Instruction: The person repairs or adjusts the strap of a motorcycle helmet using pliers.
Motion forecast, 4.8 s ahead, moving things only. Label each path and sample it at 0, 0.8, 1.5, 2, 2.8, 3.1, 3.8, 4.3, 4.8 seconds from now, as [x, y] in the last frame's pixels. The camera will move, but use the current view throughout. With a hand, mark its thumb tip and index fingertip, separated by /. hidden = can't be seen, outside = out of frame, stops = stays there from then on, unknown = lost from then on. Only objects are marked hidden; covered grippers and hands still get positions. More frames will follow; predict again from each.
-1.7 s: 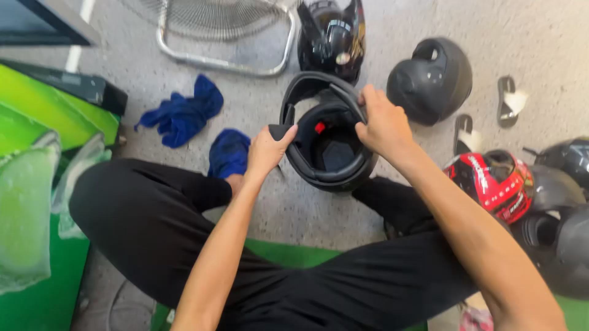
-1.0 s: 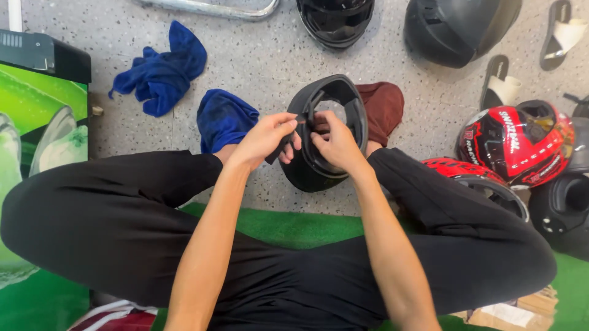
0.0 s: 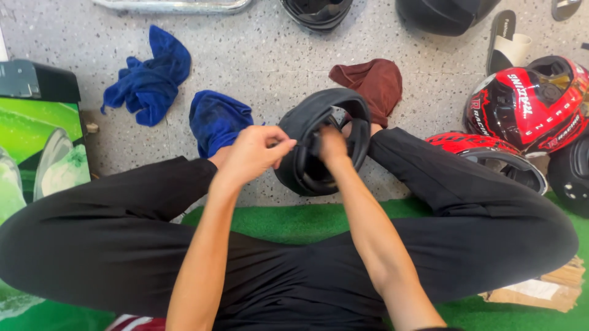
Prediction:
matte black helmet: [322, 141] [302, 133] [304, 141] [305, 141] [305, 142] [306, 142] [314, 138] [319, 153] [315, 156]
left hand: [293, 144]/[288, 150] [310, 146]/[304, 129] [307, 146]/[307, 122] [307, 144]/[306, 123] [305, 139]/[304, 130] [302, 135]/[301, 131] [308, 138]/[306, 133] [312, 152]/[310, 150] [305, 156]/[302, 153]
right hand: [323, 137]/[326, 130] [318, 124]/[316, 120] [323, 126]/[326, 119] [325, 131]/[323, 119] [325, 122]/[321, 127] [327, 123]/[320, 128] [419, 138]/[424, 125] [484, 268]/[482, 265] [506, 260]/[528, 263]

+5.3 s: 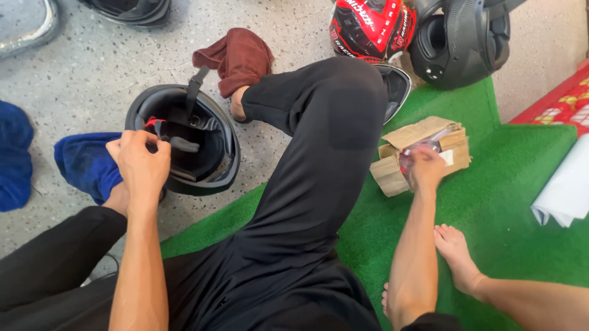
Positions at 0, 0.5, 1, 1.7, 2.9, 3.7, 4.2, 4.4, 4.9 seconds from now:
matte black helmet: [184, 139] [177, 126] [177, 129] [161, 125] stops
red and black strap buckle: hidden [415, 102] [246, 77] [200, 127] [197, 127] [192, 134] [194, 131] [197, 134] [199, 138]
left hand: [161, 143]/[158, 146] [160, 143]/[154, 143] [175, 147]/[170, 147] [171, 145]/[164, 145] [174, 146]/[161, 134] [178, 153]/[168, 135] [175, 149]/[168, 128] [176, 148]/[168, 129] [175, 144]/[170, 132]
right hand: [414, 151]/[417, 149] [437, 106]/[437, 99] [258, 81]/[255, 56] [193, 134]/[189, 119] [196, 129]/[191, 120] [186, 139]/[181, 130] [189, 132]/[186, 122] [189, 128]/[188, 122] [190, 122]/[184, 120]

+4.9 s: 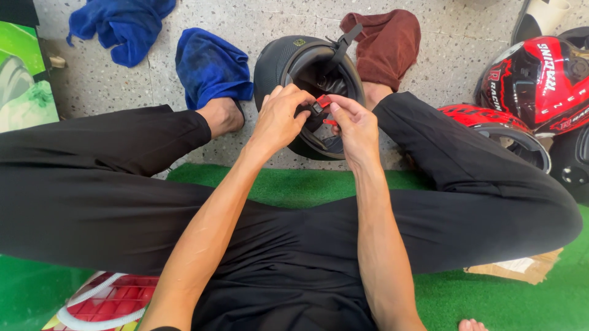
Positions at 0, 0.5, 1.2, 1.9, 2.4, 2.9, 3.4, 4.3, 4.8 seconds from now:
matte black helmet: [308, 92] [310, 93] [312, 94] [309, 97] [308, 98] [308, 97] [307, 97] [321, 96] [321, 96]
red and black strap buckle: [331, 121] [323, 130] [326, 109] [323, 109] [327, 111] [327, 109] [326, 111] [321, 112] [318, 122]
left hand: [309, 115]/[313, 103] [312, 114]/[310, 96] [306, 96]/[297, 90] [311, 97]/[300, 91] [312, 100]/[298, 99] [309, 98]/[297, 100] [307, 98]/[298, 99] [326, 125]/[333, 110] [324, 130]/[322, 122]
right hand: [335, 104]/[328, 96] [323, 112]/[321, 91] [325, 118]/[329, 92] [326, 115]/[325, 94] [326, 109]/[324, 97] [332, 106]/[325, 95] [329, 109]/[325, 96] [335, 108]/[322, 106] [348, 125]/[340, 122]

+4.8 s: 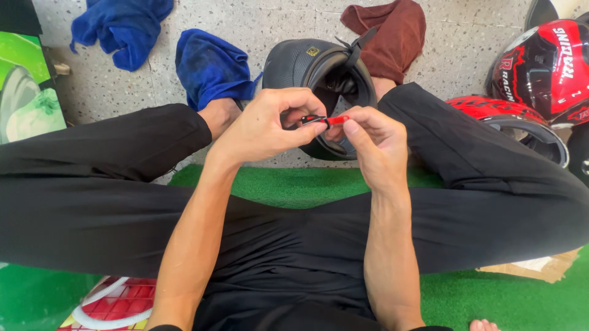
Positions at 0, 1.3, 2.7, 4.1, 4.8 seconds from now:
red and black strap buckle: [316, 120] [357, 89] [350, 86] [332, 96] [351, 91]
left hand: [321, 128]/[319, 120] [339, 113]/[343, 86] [332, 107]/[338, 87] [334, 108]/[321, 108] [339, 112]/[344, 83]
right hand: [347, 122]/[338, 119] [347, 121]/[351, 109] [337, 117]/[342, 105] [341, 114]/[342, 107] [355, 109]/[359, 99]

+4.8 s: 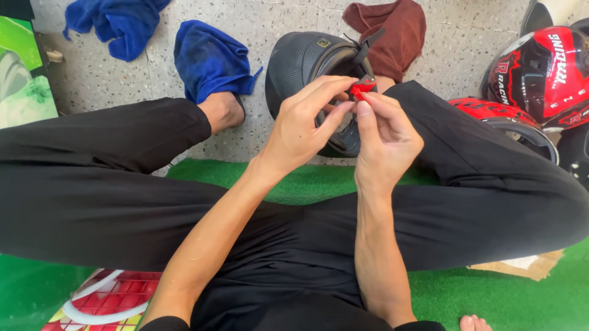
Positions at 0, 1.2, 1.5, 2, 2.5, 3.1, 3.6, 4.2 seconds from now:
red and black strap buckle: [362, 88] [338, 108] [342, 111] [343, 110] [341, 106] [340, 109] [345, 107] [345, 102]
left hand: [350, 108]/[356, 79] [346, 113]/[356, 95] [342, 115]/[356, 99] [346, 118]/[350, 99] [341, 110]/[343, 97] [342, 113]/[344, 97] [339, 113]/[354, 89] [341, 111]/[353, 91]
right hand: [365, 106]/[369, 96] [350, 115]/[357, 107] [352, 118]/[356, 109] [352, 115]/[358, 109] [347, 117]/[352, 108] [345, 116]/[351, 111] [359, 108]/[365, 104] [348, 109]/[355, 96]

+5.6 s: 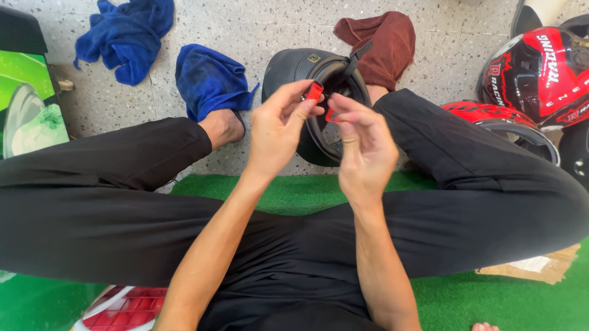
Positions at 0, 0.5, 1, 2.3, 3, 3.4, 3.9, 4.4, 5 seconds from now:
matte black helmet: [316, 104] [316, 104] [316, 104] [268, 97] [279, 101] [275, 103] [273, 110] [273, 115] [275, 115]
red and black strap buckle: [314, 93] [313, 90] [291, 81] [282, 89] [295, 89] [305, 87] [311, 88] [311, 87] [315, 99]
left hand: [312, 103]/[313, 83] [299, 90]/[322, 78] [287, 80]/[300, 78] [290, 89]/[294, 88] [282, 75]/[294, 74] [295, 82]/[300, 75] [317, 98]/[314, 72] [303, 95]/[317, 72] [312, 106]/[327, 89]
right hand: [345, 119]/[344, 115] [536, 258]/[521, 259] [550, 193]/[562, 177] [335, 83]/[329, 75] [332, 84]/[333, 77] [330, 83]/[341, 70] [331, 82]/[327, 81] [337, 77]/[332, 74] [326, 84]/[325, 81]

